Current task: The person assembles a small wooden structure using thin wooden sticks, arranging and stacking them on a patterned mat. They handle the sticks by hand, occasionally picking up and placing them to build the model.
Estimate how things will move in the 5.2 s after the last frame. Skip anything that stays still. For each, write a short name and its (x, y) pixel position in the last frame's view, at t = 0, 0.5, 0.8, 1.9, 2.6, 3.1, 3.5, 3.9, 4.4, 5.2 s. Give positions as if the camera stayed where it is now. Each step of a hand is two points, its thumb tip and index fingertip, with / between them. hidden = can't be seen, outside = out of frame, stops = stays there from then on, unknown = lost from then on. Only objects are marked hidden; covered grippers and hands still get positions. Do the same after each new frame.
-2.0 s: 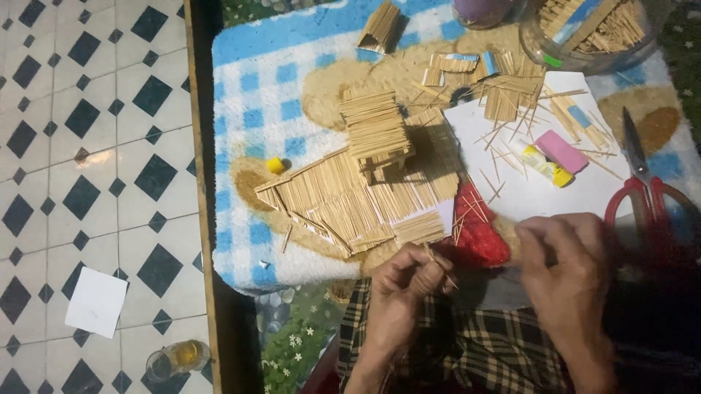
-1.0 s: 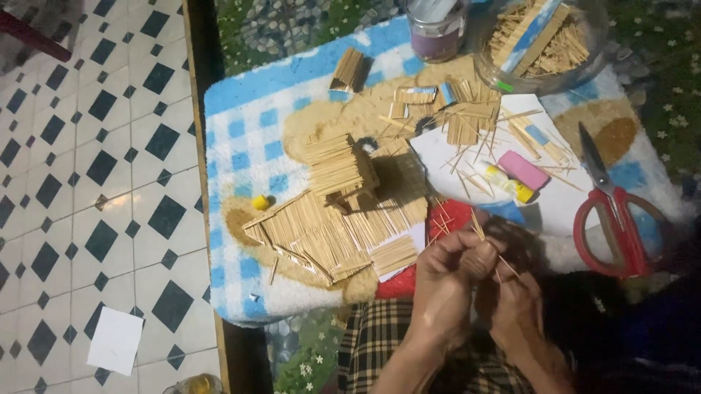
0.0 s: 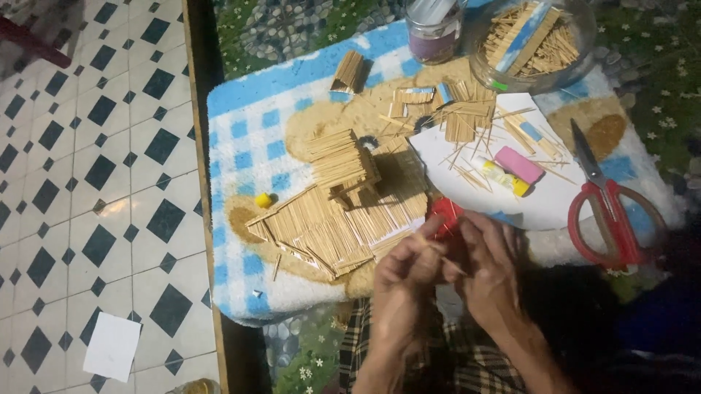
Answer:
bunch of thin wooden sticks: (440, 255) (364, 285) (354, 308) (446, 258) (436, 195) (348, 313) (351, 321) (357, 326) (359, 325) (364, 324)
left hand: (441, 253)/(443, 257) (364, 284)/(364, 288) (355, 305)/(353, 317) (455, 261)/(459, 251) (444, 198)/(456, 198) (337, 307)/(347, 299) (335, 314)/(349, 306) (343, 319)/(354, 310) (345, 316)/(357, 311) (349, 318)/(359, 309)
right hand: (459, 261)/(463, 216) (454, 221)/(454, 224) (460, 227)/(456, 235) (476, 266)/(476, 271) (516, 255)/(516, 253) (441, 289)/(426, 291) (456, 283)/(442, 279) (454, 278)/(435, 272) (447, 285)/(433, 284) (451, 287)/(437, 275)

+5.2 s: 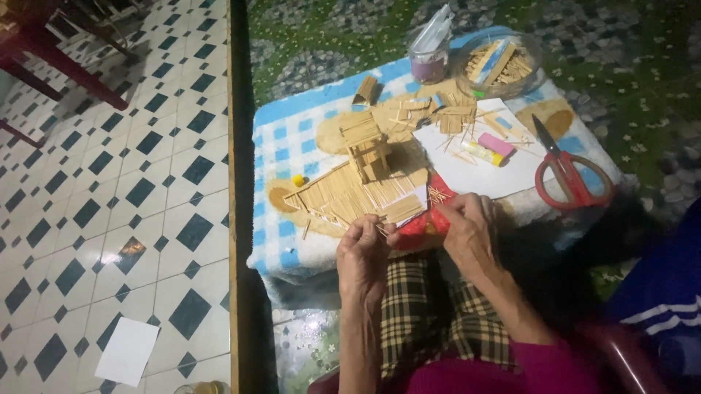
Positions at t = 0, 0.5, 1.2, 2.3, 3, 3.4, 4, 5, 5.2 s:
bunch of thin wooden sticks: (381, 229) (381, 227) (384, 226) (407, 233) (470, 228) (466, 250) stops
left hand: (371, 221)/(377, 220) (372, 220)/(380, 219) (375, 220)/(384, 219) (397, 224)/(403, 223) (472, 229)/(474, 234) (468, 251)/(469, 254) stops
right hand: (447, 220)/(436, 213) (446, 219)/(436, 218) (447, 216)/(441, 199) (538, 154)/(533, 153) (531, 148)/(532, 145) (528, 131)/(530, 131) (522, 46)/(522, 40) (479, 113)/(479, 106) (485, 112)/(482, 118)

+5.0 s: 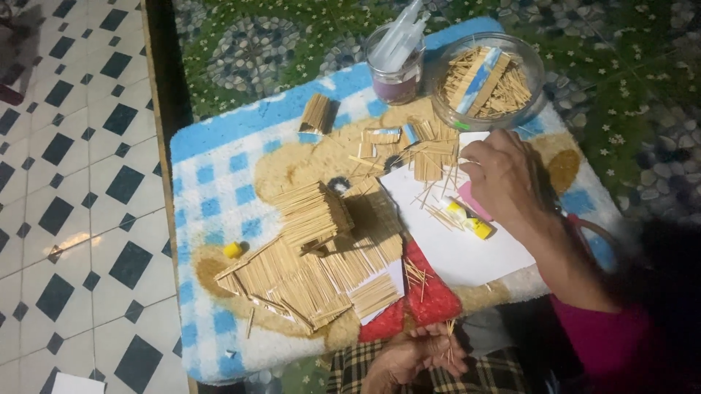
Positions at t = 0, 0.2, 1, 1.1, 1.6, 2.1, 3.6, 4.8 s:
bunch of thin wooden sticks: (450, 339) (450, 339) (451, 339) (451, 338) (451, 338) (451, 338) (395, 359) outside
single thin wooden stick: hidden hidden hidden hidden (457, 178) (451, 181) (427, 382) outside
left hand: (449, 341)/(455, 343) (449, 341)/(453, 344) (451, 341)/(456, 344) (451, 340)/(456, 347) (450, 341)/(453, 343) (451, 338)/(456, 344) (397, 366)/(400, 350) outside/(383, 377)
right hand: (467, 167)/(466, 156) (475, 164)/(471, 173) (478, 163)/(455, 172) (478, 165)/(461, 176) (478, 163)/(473, 167) (479, 170)/(474, 178) outside outside

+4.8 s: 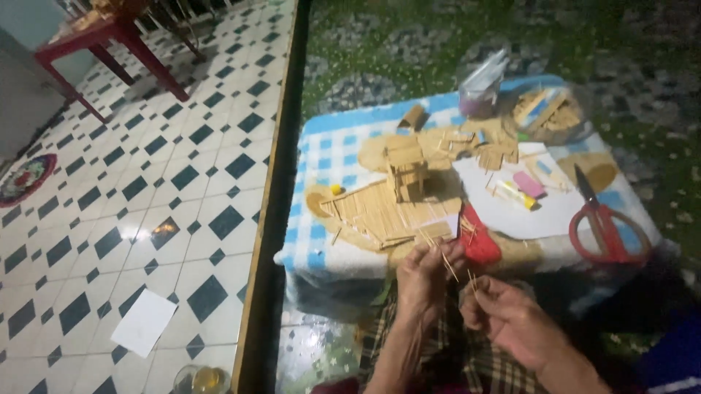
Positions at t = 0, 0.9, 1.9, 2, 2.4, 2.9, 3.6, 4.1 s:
bunch of thin wooden sticks: (440, 254) (450, 257) (450, 256) (453, 256) (457, 257) (458, 254) (472, 248) (466, 245)
pink rectangular eraser: (528, 184) (528, 184) (528, 184) (528, 184) (528, 184) (528, 184) (538, 159) (544, 162)
yellow and white glue tube: (516, 195) (516, 195) (516, 195) (516, 195) (516, 195) (516, 195) (516, 195) (505, 180)
single thin wooden stick: (472, 280) (504, 269) hidden hidden hidden hidden hidden hidden
left hand: (448, 247)/(441, 242) (454, 255)/(447, 251) (461, 260)/(456, 252) (463, 261)/(458, 253) (467, 265)/(463, 257) (467, 266)/(461, 261) (477, 258)/(480, 252) (471, 255)/(475, 249)
right hand: (474, 296)/(472, 298) (505, 272)/(501, 266) (571, 154)/(571, 151) (548, 166)/(549, 150) (513, 205)/(521, 189) (506, 192)/(507, 182) (534, 165)/(539, 153) (507, 182)/(505, 168)

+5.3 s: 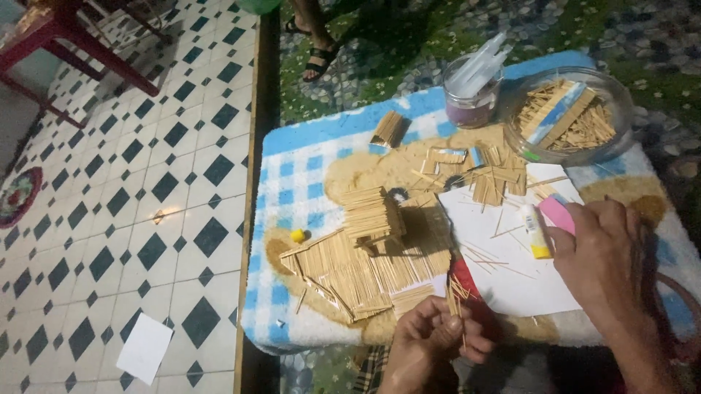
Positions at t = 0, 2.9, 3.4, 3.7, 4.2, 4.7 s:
pink rectangular eraser: (556, 214) (509, 242) stops

